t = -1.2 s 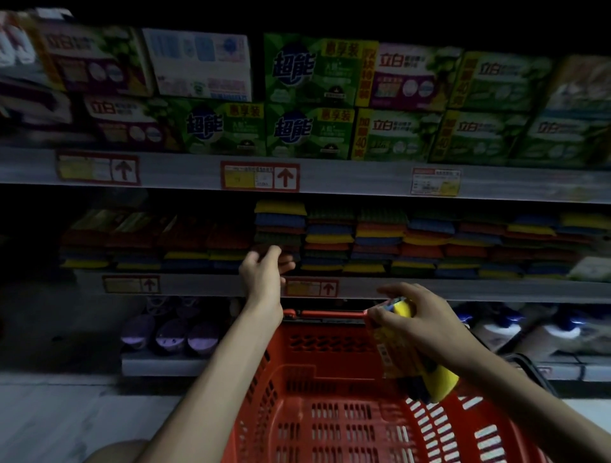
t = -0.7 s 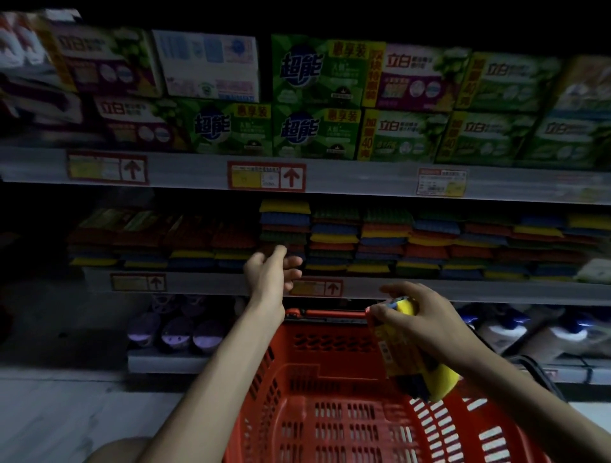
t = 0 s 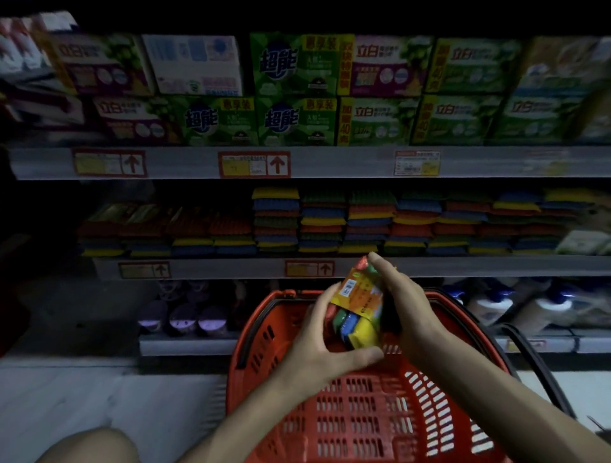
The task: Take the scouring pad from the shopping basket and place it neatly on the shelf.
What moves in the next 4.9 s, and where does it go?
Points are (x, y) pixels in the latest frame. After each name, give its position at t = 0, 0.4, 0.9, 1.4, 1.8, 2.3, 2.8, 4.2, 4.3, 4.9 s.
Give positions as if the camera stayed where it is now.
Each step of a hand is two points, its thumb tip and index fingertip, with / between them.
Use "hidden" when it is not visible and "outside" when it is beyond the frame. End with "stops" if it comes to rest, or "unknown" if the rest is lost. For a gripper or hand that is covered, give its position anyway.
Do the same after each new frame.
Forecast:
yellow-topped multicolor scouring pad pack: (357, 307) (329, 299) (315, 304) (319, 307) (319, 307) (262, 288) (222, 256) (211, 210) (211, 209) (224, 209)
left hand: (381, 349)/(347, 285) (323, 319)/(317, 283) (299, 306)/(314, 285) (308, 301)/(315, 287) (303, 299)/(320, 293) (241, 291)/(228, 280) (177, 258)/(175, 256) (194, 230)/(181, 219) (196, 233)/(182, 220) (209, 241)/(196, 221)
right hand: (368, 257)/(361, 271) (347, 268)/(343, 262) (345, 281)/(332, 277) (352, 285)/(354, 292) (352, 287)/(357, 294) (292, 279)/(305, 273) (249, 243)/(256, 236) (223, 258)/(227, 221) (224, 254)/(226, 217) (240, 247)/(246, 213)

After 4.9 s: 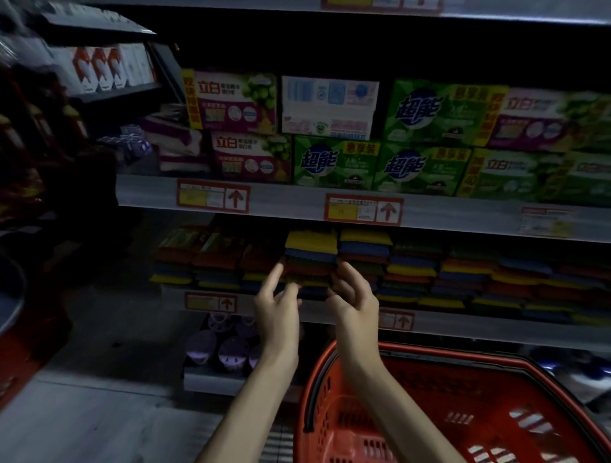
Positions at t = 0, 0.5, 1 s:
left hand: (294, 283)/(280, 259) (295, 279)/(279, 259) (297, 271)/(278, 262)
right hand: (330, 295)/(339, 258) (327, 284)/(342, 253) (336, 280)/(339, 271)

